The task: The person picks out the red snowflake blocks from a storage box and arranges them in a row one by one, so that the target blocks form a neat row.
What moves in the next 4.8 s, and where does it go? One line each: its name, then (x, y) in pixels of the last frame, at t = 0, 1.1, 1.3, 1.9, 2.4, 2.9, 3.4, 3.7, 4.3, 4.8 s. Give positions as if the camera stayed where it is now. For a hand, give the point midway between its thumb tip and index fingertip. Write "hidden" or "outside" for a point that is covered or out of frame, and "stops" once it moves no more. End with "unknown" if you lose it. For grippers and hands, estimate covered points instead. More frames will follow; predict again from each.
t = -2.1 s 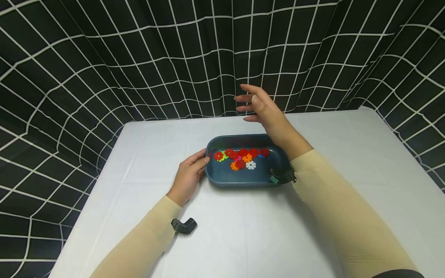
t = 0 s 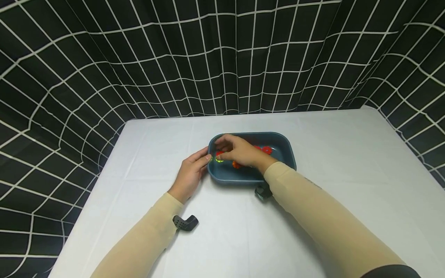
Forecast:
red snowflake block: (220, 154) (219, 159) (219, 159) (219, 156) (219, 148) (228, 139) (239, 133) (246, 129) (272, 125) (292, 125)
right hand: (219, 150) (223, 157) (222, 158) (223, 157) (223, 147) (232, 136) (243, 129) (251, 126) (276, 121) (299, 121)

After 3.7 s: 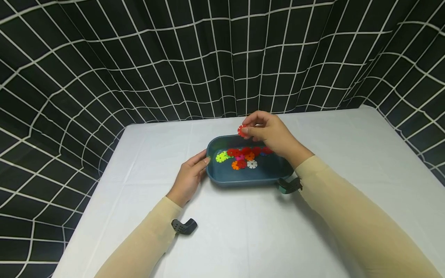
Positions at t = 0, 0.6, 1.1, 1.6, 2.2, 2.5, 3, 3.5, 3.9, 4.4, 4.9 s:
red snowflake block: (243, 131) (268, 127) (288, 126) (298, 135) (298, 148) (297, 151) stops
right hand: (247, 127) (272, 122) (295, 122) (304, 132) (304, 145) (303, 146) (302, 149) (302, 148) (308, 137) (312, 128) (306, 113)

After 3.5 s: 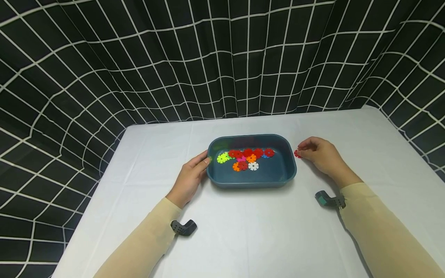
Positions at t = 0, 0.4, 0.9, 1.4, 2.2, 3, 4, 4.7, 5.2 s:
red snowflake block: (243, 165) (243, 165) (243, 165) (243, 165) (243, 165) (243, 165) (243, 165) (242, 166) (238, 174)
right hand: (303, 149) (309, 138) (313, 129) (307, 113) (264, 94) (235, 111) (230, 157) (242, 167) (241, 171)

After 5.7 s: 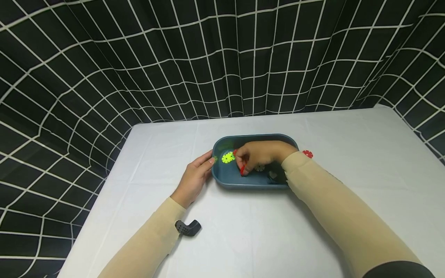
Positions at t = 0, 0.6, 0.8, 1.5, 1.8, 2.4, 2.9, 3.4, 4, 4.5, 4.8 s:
red snowflake block: (243, 169) (238, 155) (238, 153) (252, 132) (261, 131) (283, 135) (304, 139) (318, 146) (318, 152) stops
right hand: (247, 172) (241, 156) (241, 152) (255, 130) (265, 128) (288, 130) (309, 135) (322, 141) (322, 148) stops

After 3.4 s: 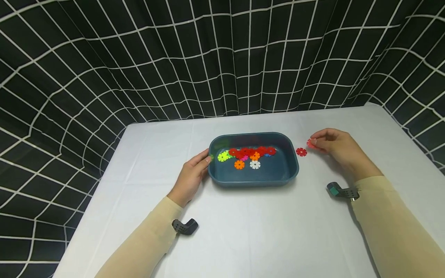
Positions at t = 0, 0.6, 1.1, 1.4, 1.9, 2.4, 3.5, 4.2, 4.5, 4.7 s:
right hand: (315, 139) (316, 145) (315, 146) (315, 146) (315, 143) (314, 149) (316, 136) (322, 118) (314, 113) (306, 114)

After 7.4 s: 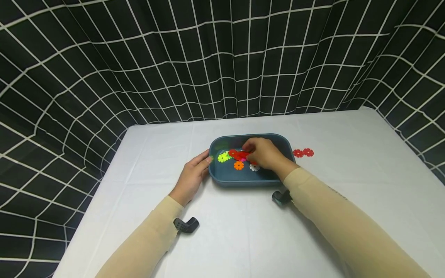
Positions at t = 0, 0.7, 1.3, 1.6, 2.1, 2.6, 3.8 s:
red snowflake block: (246, 154) (245, 149) (244, 146) (242, 144) (244, 139) (245, 136) (287, 131)
right hand: (249, 154) (253, 147) (248, 144) (247, 142) (249, 137) (251, 133) (294, 127)

